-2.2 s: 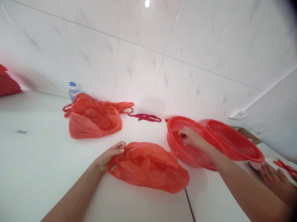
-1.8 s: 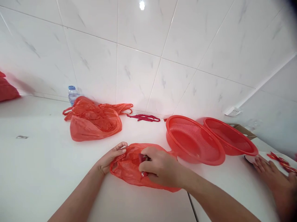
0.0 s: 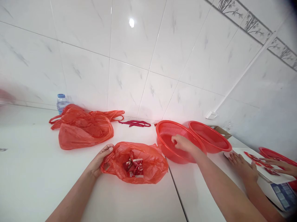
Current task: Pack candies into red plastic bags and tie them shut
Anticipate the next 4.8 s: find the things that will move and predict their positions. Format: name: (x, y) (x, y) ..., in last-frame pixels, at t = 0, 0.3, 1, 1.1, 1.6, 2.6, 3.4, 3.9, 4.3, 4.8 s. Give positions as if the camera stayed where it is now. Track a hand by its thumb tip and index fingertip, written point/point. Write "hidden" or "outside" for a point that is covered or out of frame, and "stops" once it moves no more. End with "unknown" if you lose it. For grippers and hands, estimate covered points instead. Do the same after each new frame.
red plastic bag: (135, 163) (135, 163) (136, 165) (135, 165) (152, 147) (138, 161) (137, 169) (137, 169) (137, 167) (132, 171)
orange-red wrapped candy: (174, 141) (179, 136) (131, 172) (131, 172) hidden hidden hidden hidden hidden hidden
left hand: (114, 150)/(113, 146) (114, 150)/(113, 147) (106, 168)/(101, 159) (108, 175)/(99, 163) (129, 130)/(127, 121) (127, 158)/(129, 153) (106, 186)/(105, 164) (118, 151)/(118, 152) (114, 149)/(118, 150) (126, 152)/(122, 156)
right hand: (189, 139)/(188, 139) (179, 142)/(178, 137) (169, 186)/(172, 171) (167, 181)/(172, 167) (171, 155)/(166, 152) (157, 153)/(156, 147) (159, 196)/(161, 180) (159, 154)/(157, 151) (165, 146)/(162, 148) (131, 168)/(130, 145)

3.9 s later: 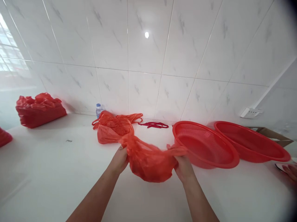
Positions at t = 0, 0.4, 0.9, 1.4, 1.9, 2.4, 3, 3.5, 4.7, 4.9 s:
red plastic bag: (151, 162) (151, 160) (147, 163) (153, 164) (151, 167) (151, 164) (149, 163) (151, 164) (145, 150) (147, 151)
left hand: (135, 144)/(136, 146) (133, 144)/(136, 145) (143, 148)/(139, 150) (150, 157)/(151, 143) (149, 157)/(154, 159) (146, 150)/(145, 154) (145, 149)/(144, 153) (145, 156)/(149, 155) (136, 146)/(136, 144) (140, 149)/(141, 150)
right hand: (172, 150)/(170, 148) (179, 144)/(176, 146) (146, 160)/(146, 141) (151, 151)/(152, 153) (152, 156)/(154, 157) (157, 150)/(153, 152) (151, 156)/(148, 150) (153, 155)/(151, 150) (167, 146)/(166, 145) (158, 150)/(156, 147)

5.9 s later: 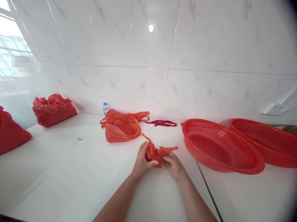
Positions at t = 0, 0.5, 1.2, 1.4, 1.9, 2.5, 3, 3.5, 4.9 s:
red plastic bag: (154, 154) (94, 142) (63, 157) stops
red plastic bag: hidden hidden hidden (120, 125) (122, 118) (162, 147) (156, 149) (152, 147) (161, 158)
left hand: (154, 158)/(150, 144) (91, 146)/(86, 144) (122, 130)/(126, 126) (124, 136)/(126, 130) (122, 120)/(124, 121) (146, 142)/(144, 146) (141, 145)/(138, 138) (137, 144)/(138, 145) (143, 144)/(141, 147)
right hand: (164, 156)/(161, 148) (166, 151)/(164, 147) (165, 150)/(162, 147) (165, 150)/(162, 147) (165, 150)/(162, 147) (176, 146)/(173, 144) (178, 147)/(178, 147) (177, 152)/(178, 148) unknown

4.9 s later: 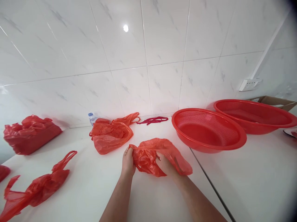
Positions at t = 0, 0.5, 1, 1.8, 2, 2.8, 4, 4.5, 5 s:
left hand: (135, 148)/(134, 151) (147, 152)/(144, 148) (147, 169)/(147, 152) (159, 164)/(157, 147) (157, 162)/(156, 149) (139, 151)/(137, 150) (136, 147)/(138, 144) (134, 146)/(136, 143) (134, 144)/(137, 142)

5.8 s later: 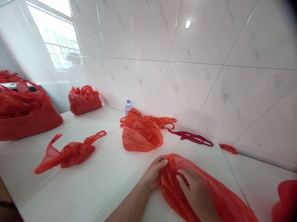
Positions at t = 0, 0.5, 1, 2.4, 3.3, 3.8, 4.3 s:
red plastic bag: (200, 191) (195, 193) hidden (192, 177) (188, 179) (185, 175) (174, 183)
crumpled red plastic bag: (145, 126) (145, 126) (145, 126) (145, 126) (146, 125) (140, 125) (160, 111)
right hand: (180, 176)/(178, 173) (162, 146)/(160, 141) (142, 134)/(140, 133) (145, 141)/(141, 134) (150, 130)/(150, 121) (140, 129)/(139, 132) (166, 112)/(164, 110)

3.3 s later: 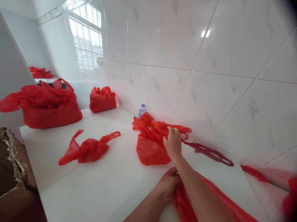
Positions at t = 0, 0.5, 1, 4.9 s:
red plastic bag: (211, 201) (206, 195) (193, 202) hidden
crumpled red plastic bag: (160, 131) (154, 130) (177, 118) (164, 127)
left hand: (190, 182)/(187, 172) (186, 173)/(188, 171) (188, 181)/(184, 173) unknown
right hand: (165, 137)/(166, 128) (155, 135)/(154, 137) (185, 121)/(182, 118) unknown

